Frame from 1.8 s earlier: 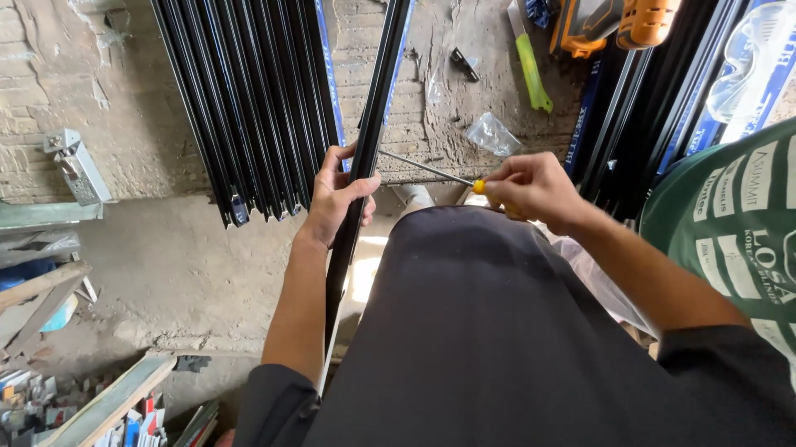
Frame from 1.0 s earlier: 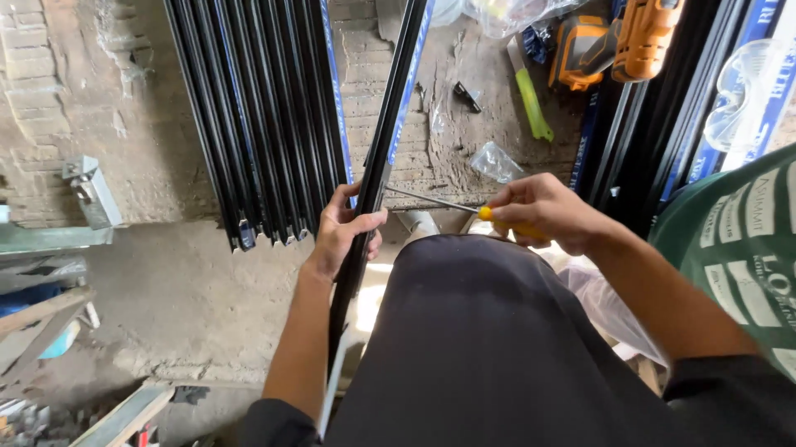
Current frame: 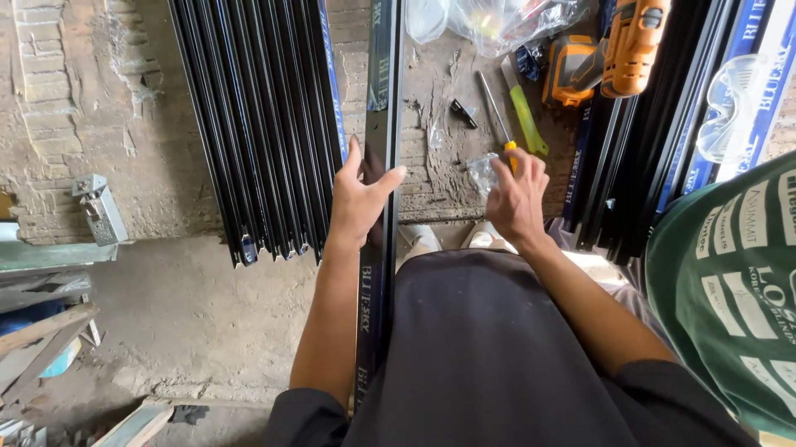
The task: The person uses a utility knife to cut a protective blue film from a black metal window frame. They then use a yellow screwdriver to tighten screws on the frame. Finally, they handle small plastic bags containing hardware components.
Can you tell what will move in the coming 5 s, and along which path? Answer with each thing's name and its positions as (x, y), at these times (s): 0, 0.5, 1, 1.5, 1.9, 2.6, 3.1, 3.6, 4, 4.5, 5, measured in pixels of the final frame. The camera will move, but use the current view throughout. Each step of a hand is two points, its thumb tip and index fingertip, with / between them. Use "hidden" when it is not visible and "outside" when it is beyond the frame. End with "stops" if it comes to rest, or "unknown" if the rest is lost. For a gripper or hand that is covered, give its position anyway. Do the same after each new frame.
black metal frame bar with recessed latch and blue film: (383, 161) (384, 165) (386, 180) (391, 177) (397, 170) (400, 166) (396, 159) (393, 160) (390, 159) (386, 166) (380, 158)
left hand: (401, 167)/(351, 136) (365, 143)/(361, 131) (431, 211)/(434, 196) (445, 179)/(451, 166) (452, 175)/(454, 177) (457, 176)/(452, 178) (365, 200)/(365, 192) (392, 207)/(391, 205) (386, 202)/(387, 201) (406, 236)/(380, 206) (378, 229)/(380, 211)
right hand: (502, 192)/(492, 165) (379, 270)/(367, 223) (385, 285)/(367, 240) (394, 284)/(376, 239) (396, 277)/(379, 233) (403, 272)/(386, 230) (401, 262)/(385, 224) (396, 261)/(381, 221) (393, 257)/(378, 222) (411, 257)/(385, 236) (444, 202)/(442, 197)

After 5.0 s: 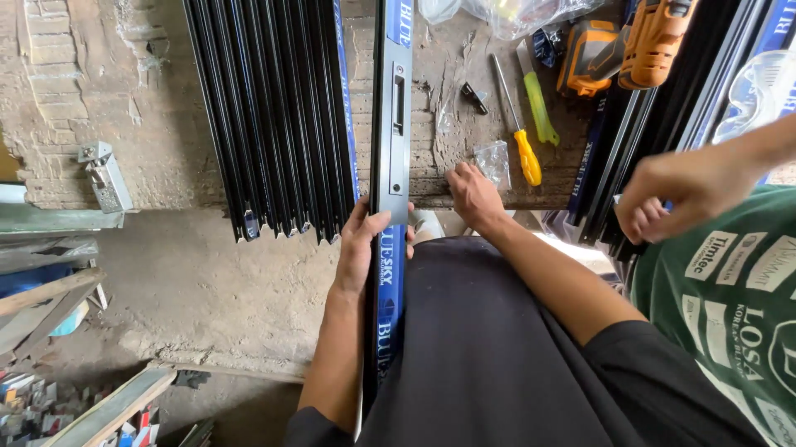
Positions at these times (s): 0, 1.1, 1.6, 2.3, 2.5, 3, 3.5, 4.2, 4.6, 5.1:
yellow-handled screwdriver: (519, 130) (519, 130) (540, 117) (520, 180) (519, 180) (517, 205) (501, 242) (524, 184) stops
left hand: (388, 212)/(391, 194) (399, 211)/(400, 197) (398, 212)/(393, 197) (392, 212)/(388, 197) (393, 212)/(393, 196) (396, 211)/(396, 196) (400, 212)/(395, 199) stops
right hand: (454, 187)/(452, 182) (432, 195)/(418, 175) (563, 154)/(566, 136) (597, 174)/(584, 164) (594, 174)/(583, 165) (597, 215)/(587, 210) (563, 292)/(558, 280) (597, 185)/(581, 165) (593, 180)/(579, 161) (594, 185)/(579, 178)

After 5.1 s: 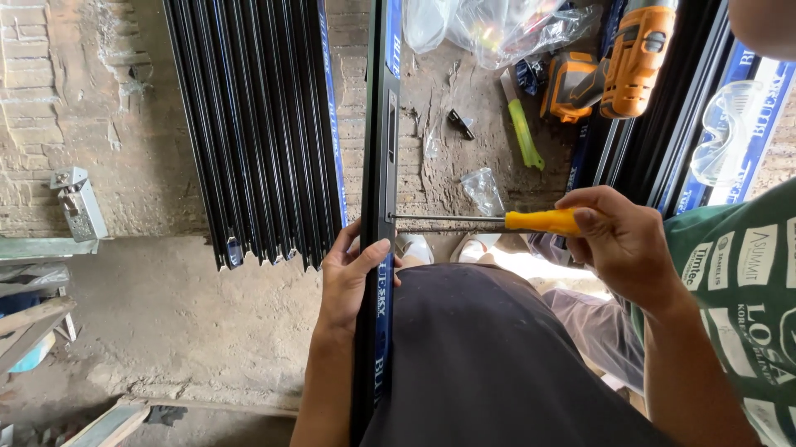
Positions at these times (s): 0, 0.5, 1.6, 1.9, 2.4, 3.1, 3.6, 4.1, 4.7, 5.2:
black metal frame bar with recessed latch and blue film: (383, 166) (383, 166) (384, 168) (384, 166) (384, 165) (385, 167) (383, 168) (383, 166) (330, 175) (317, 175)
yellow-handled screwdriver: (505, 220) (505, 219) (506, 221) (504, 218) (505, 219) (506, 220) (506, 220) (505, 217) (435, 250) (420, 246)
left hand: (387, 244)/(375, 217) (387, 244)/(375, 217) (390, 246)/(375, 218) (390, 245)/(375, 215) (391, 242)/(372, 214) (391, 244)/(371, 215) (392, 242)/(372, 214) (393, 243)/(373, 218) (336, 251)/(317, 225) (319, 250)/(301, 224)
right hand: (574, 216)/(559, 209) (579, 218)/(564, 209) (570, 230)/(555, 207) (569, 227)/(552, 207) (575, 219)/(558, 206) (576, 223)/(555, 207) (573, 226)/(552, 204) (575, 212)/(550, 205) (471, 268)/(449, 248) (445, 267)/(426, 242)

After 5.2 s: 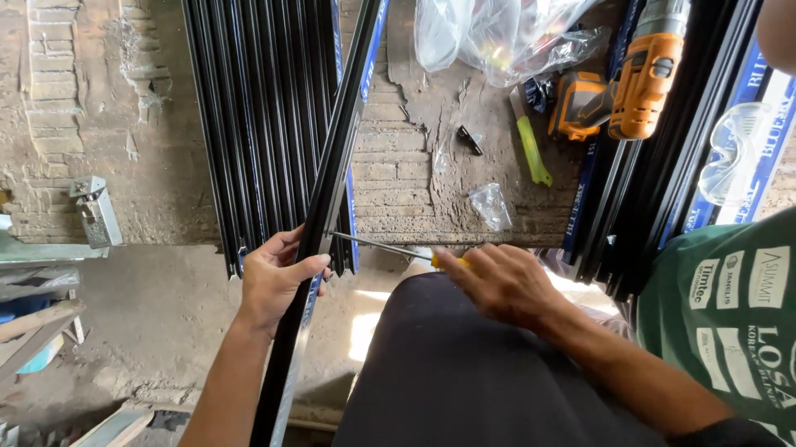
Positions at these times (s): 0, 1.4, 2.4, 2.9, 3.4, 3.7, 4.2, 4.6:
black metal frame bar with recessed latch and blue film: (331, 186) (333, 189) (327, 188) (328, 192) (329, 199) (328, 197) (359, 200) (370, 199)
yellow-handled screwdriver: (432, 258) (432, 261) (423, 268) (422, 268) (427, 269) (427, 271) (497, 245) (514, 158)
left hand: (332, 260)/(314, 234) (331, 263)/(315, 236) (329, 264)/(314, 237) (327, 264)/(311, 241) (326, 268)/(313, 248) (326, 271)/(315, 250) (354, 265)/(369, 265) (348, 262)/(403, 271)
right hand: (455, 279)/(436, 254) (451, 270)/(434, 249) (440, 270)/(425, 269) (439, 275)/(421, 262) (442, 276)/(427, 256) (446, 270)/(435, 273) (521, 249)/(508, 241) (527, 193)/(520, 178)

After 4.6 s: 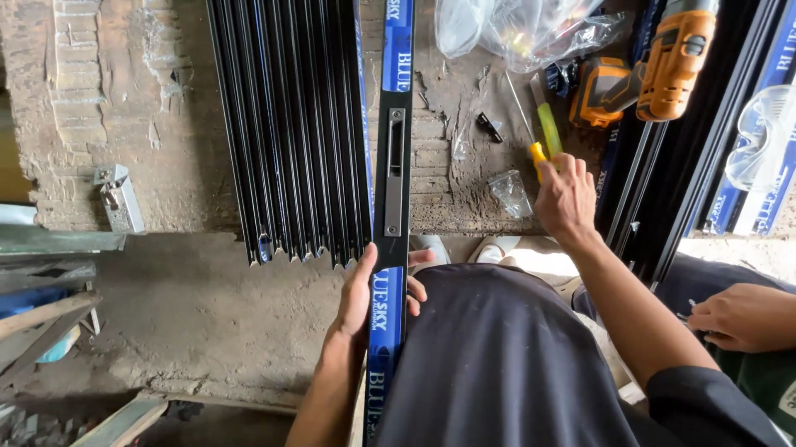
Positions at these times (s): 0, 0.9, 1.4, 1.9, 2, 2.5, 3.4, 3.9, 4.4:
black metal frame bar with recessed latch and blue film: (394, 181) (408, 175) (393, 179) (401, 180) (399, 179) (399, 184) (384, 155) (354, 165) (243, 89)
left hand: (373, 244)/(426, 254) (411, 293)/(371, 232) (400, 292)/(360, 220) (411, 294)/(365, 224) (410, 294)/(365, 225) (411, 299)/(369, 224) (376, 334)/(373, 312) (358, 362)/(314, 332) (290, 318)/(270, 314)
right hand: (546, 180)/(540, 165) (411, 194)/(409, 179) (401, 166)/(398, 157) (409, 170)/(404, 167) (408, 165)/(404, 162) (409, 175)/(405, 173) (366, 264)/(371, 247) (340, 250)/(356, 233) (278, 263)/(268, 243)

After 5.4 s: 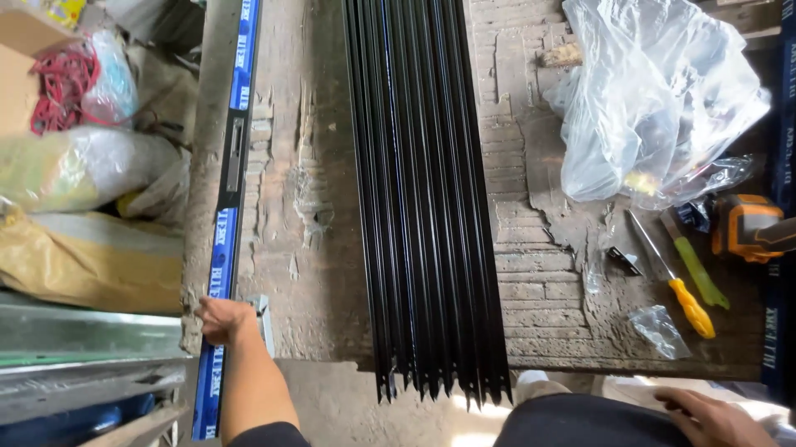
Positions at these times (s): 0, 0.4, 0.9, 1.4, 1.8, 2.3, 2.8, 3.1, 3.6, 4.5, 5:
black metal frame bar covered in blue film: (474, 155) (474, 155) (474, 155) (488, 171) (530, 220) (520, 222) (538, 226) (550, 234) (538, 214) (537, 225) (537, 226)
lime-green utility knife: (693, 260) (693, 260) (693, 260) (693, 260) (693, 260) (693, 260) (691, 259) (691, 261) (652, 338) (633, 352) (640, 357)
left hand: (228, 311)/(213, 303) (252, 285)/(232, 286) (497, 317)/(473, 290) (508, 338)/(504, 314) (552, 403)/(534, 365) (517, 400)/(510, 365) outside (560, 396)/(544, 368) (556, 321)/(556, 299) (556, 265)/(555, 257) (554, 264)/(557, 263)
right hand: (668, 415)/(654, 394) (677, 402)/(663, 384) (625, 387)/(612, 366) (613, 376)/(605, 363) (568, 358)/(550, 310) (539, 339)/(527, 324) (718, 308)/(712, 297) (717, 293)/(719, 268) (680, 365)/(669, 351) (647, 366)/(642, 344) (664, 376)/(656, 354)

